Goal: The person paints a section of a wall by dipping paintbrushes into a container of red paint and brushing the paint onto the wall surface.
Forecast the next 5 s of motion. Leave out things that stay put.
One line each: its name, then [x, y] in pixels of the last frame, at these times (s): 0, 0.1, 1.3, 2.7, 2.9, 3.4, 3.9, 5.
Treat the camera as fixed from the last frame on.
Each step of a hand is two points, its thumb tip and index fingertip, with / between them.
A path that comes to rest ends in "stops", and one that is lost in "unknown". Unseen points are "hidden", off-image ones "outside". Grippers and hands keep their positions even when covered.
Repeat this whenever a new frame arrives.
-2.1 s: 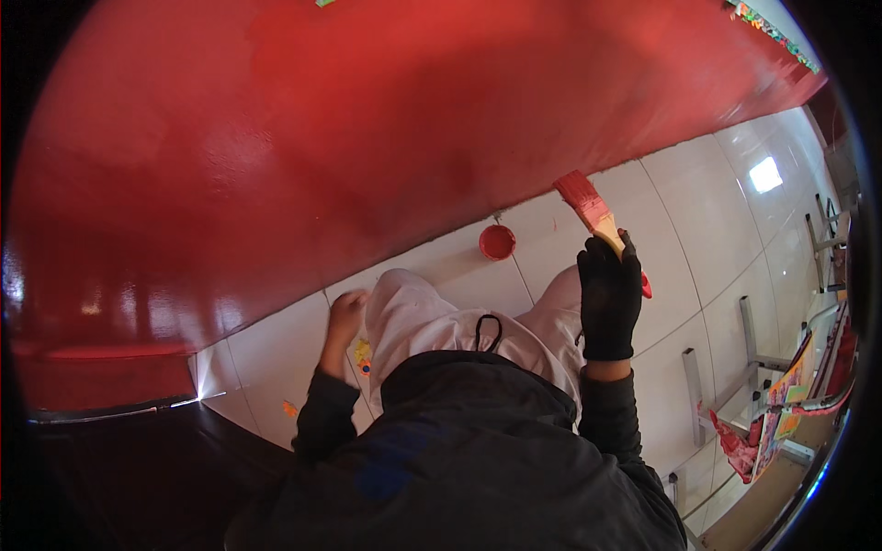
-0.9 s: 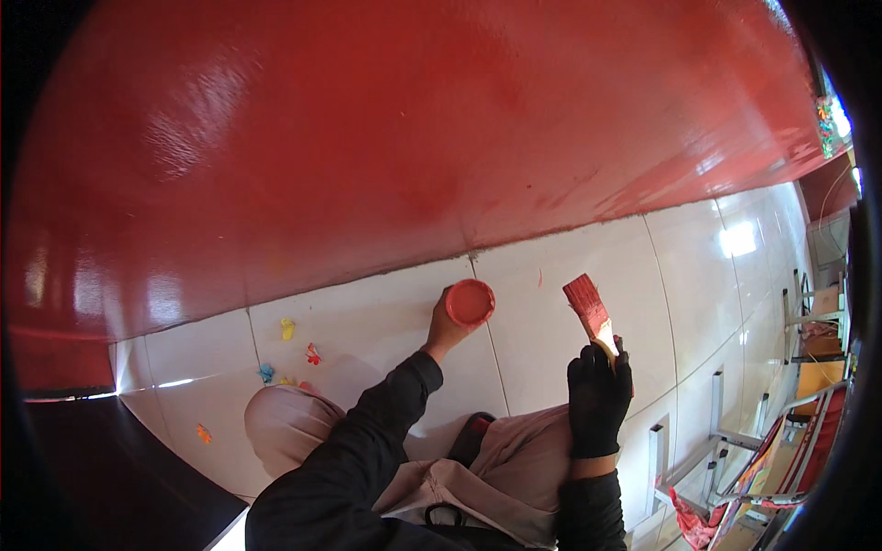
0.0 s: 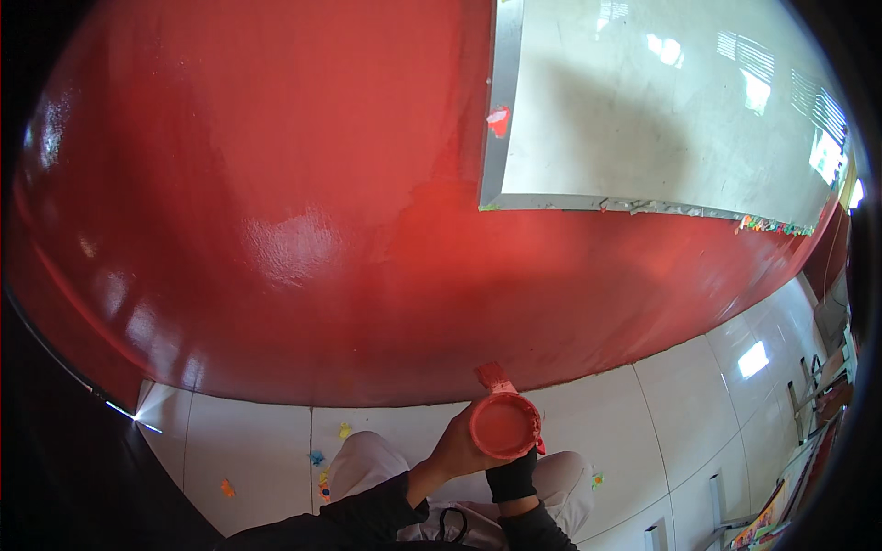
wooden paintbrush with red tip: [504, 388] [504, 386] [529, 158] [722, 103] [764, 139] hidden hidden hidden
right hand: [513, 429]/[508, 415] [514, 428]/[508, 414] [591, 254]/[567, 224] [821, 116]/[754, 145] unknown

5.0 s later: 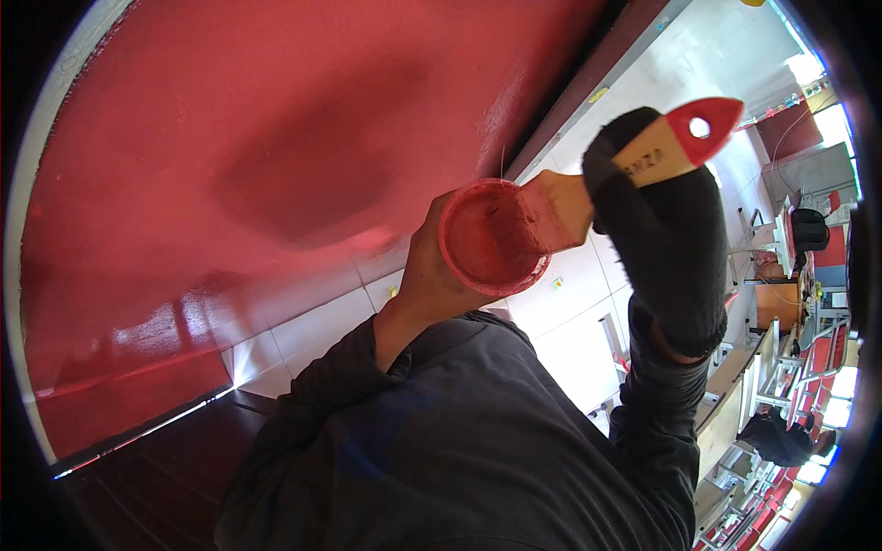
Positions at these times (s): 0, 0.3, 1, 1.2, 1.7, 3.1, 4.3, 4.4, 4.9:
red Nescafe paint cup: [492, 238] [490, 229] [460, 219] [412, 225] [346, 277] [326, 308] [319, 304] stops
wooden paintbrush with red tip: [593, 190] [620, 198] [600, 195] [594, 174] [584, 100] [544, 103] [520, 116] [512, 138] [559, 70]
left hand: [524, 286]/[488, 190] [525, 276]/[486, 181] [497, 274]/[466, 181] [450, 278]/[419, 197] [397, 326]/[379, 253] [382, 355]/[362, 278] [379, 355]/[370, 275] [378, 357]/[370, 275] [374, 350]/[368, 281]
right hand: [599, 172]/[594, 160] [673, 180]/[651, 174] [636, 235]/[626, 203] [617, 222]/[618, 184] [587, 166]/[608, 129] [536, 142]/[562, 115] [493, 133]/[539, 120] [490, 158]/[530, 142] [526, 94]/[571, 73]

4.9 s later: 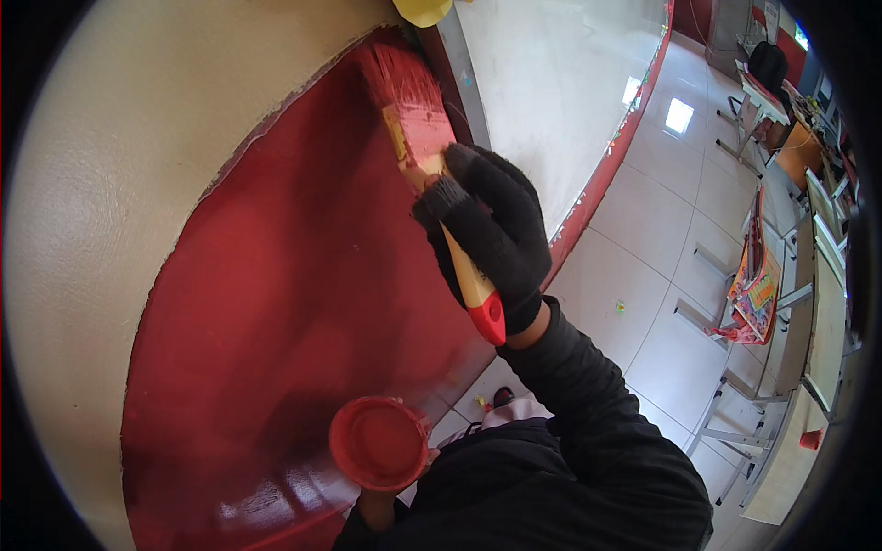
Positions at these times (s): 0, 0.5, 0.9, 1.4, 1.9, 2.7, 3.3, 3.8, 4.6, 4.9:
red Nescafe paint cup: [379, 442] [378, 438] [386, 438] [385, 443] [384, 446] [387, 444] [392, 445] [414, 438] [445, 403] [441, 393]
wooden paintbrush with red tip: [433, 182] [447, 226] [470, 280] [477, 283] [461, 275] [477, 267] [434, 212] [434, 285] [525, 244] [482, 251]
left hand: [445, 458]/[412, 408] [442, 459]/[394, 400] [444, 461]/[396, 401] [430, 451]/[402, 404] [443, 464]/[390, 410] [441, 458]/[400, 411] [467, 459]/[425, 406] [482, 451]/[417, 404] [505, 418]/[411, 381] [505, 394]/[395, 370]
right hand: [432, 212]/[432, 185] [444, 248]/[455, 219] [463, 291]/[467, 268] [467, 299]/[468, 291] [447, 274]/[451, 257] [462, 262]/[468, 248] [407, 232]/[399, 199] [438, 311]/[429, 304] [588, 233]/[558, 197] [510, 183]/[474, 147]

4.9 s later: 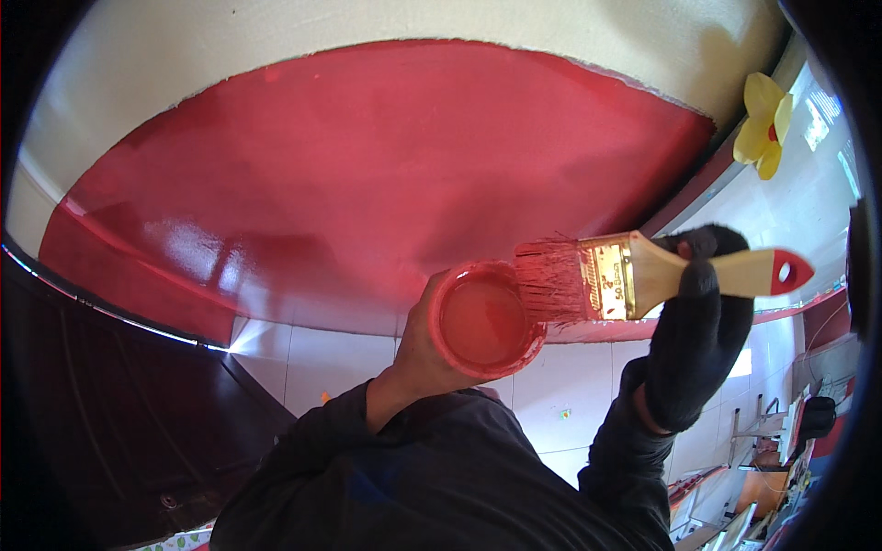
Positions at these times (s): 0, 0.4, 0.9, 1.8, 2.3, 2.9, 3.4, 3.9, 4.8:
red Nescafe paint cup: [485, 320] [482, 315] [484, 316] [459, 318] [448, 319] [441, 308] [429, 298] stops
wooden paintbrush with red tip: [650, 275] [568, 252] [557, 251] [597, 261] [558, 312] [537, 330] [530, 341] [511, 328] [521, 315]
right hand: [706, 267]/[696, 232] [567, 238]/[576, 200] [544, 247]/[553, 225] [608, 246]/[611, 216] [601, 305]/[583, 295] [575, 350]/[552, 329] [527, 354]/[535, 345] [502, 327]/[513, 325] [511, 312]/[524, 311]

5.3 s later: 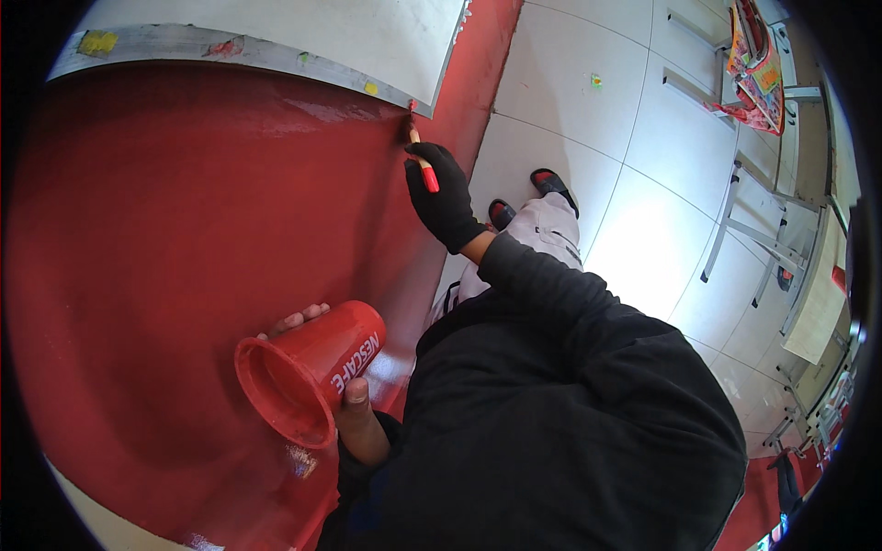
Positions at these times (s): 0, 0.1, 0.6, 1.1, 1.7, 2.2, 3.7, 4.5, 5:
red Nescafe paint cup: [309, 369] [309, 370] [306, 376] [301, 378] [303, 377] [300, 385] [313, 398] [316, 397] [325, 392]
wooden paintbrush with red tip: [420, 152] [417, 149] [387, 152] [335, 177] [395, 143] [289, 160] [189, 201] [193, 209] [362, 159]
left hand: [354, 384]/[262, 332] [351, 385]/[260, 332] [353, 394]/[256, 336] [346, 387]/[255, 331] [353, 389]/[260, 332] [351, 395]/[264, 339] [374, 401]/[288, 351] [378, 402]/[293, 350] [386, 393]/[304, 341]
right hand: [414, 164]/[416, 149] [409, 162]/[411, 145] [378, 166]/[375, 145] [338, 213]/[326, 185] [386, 157]/[387, 137] [288, 185]/[269, 158] [240, 250]/[175, 241] [213, 255]/[168, 235] [356, 187]/[357, 166]

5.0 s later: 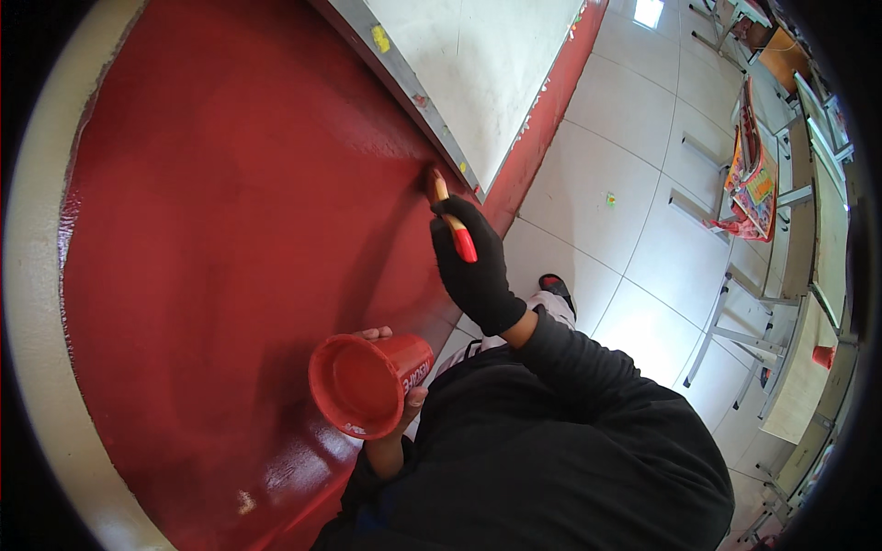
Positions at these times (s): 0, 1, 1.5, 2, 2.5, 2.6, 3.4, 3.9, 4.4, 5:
red Nescafe paint cup: [368, 382] hidden hidden hidden [580, 327] [586, 325] [576, 370] [458, 450] [468, 522] [477, 469]
wooden paintbrush with red tip: [449, 211] [451, 223] [603, 264] [658, 265] [701, 254] [696, 246] [644, 237] [594, 245] [595, 249] [598, 251]
right hand: [438, 230]/[444, 215] [448, 260]/[456, 243] [616, 270]/[609, 259] [678, 278]/[665, 263] [717, 268]/[705, 256] [708, 260]/[700, 249] [653, 257]/[653, 237] [612, 252]/[602, 244] [612, 254]/[604, 253] [619, 248]/[606, 245]

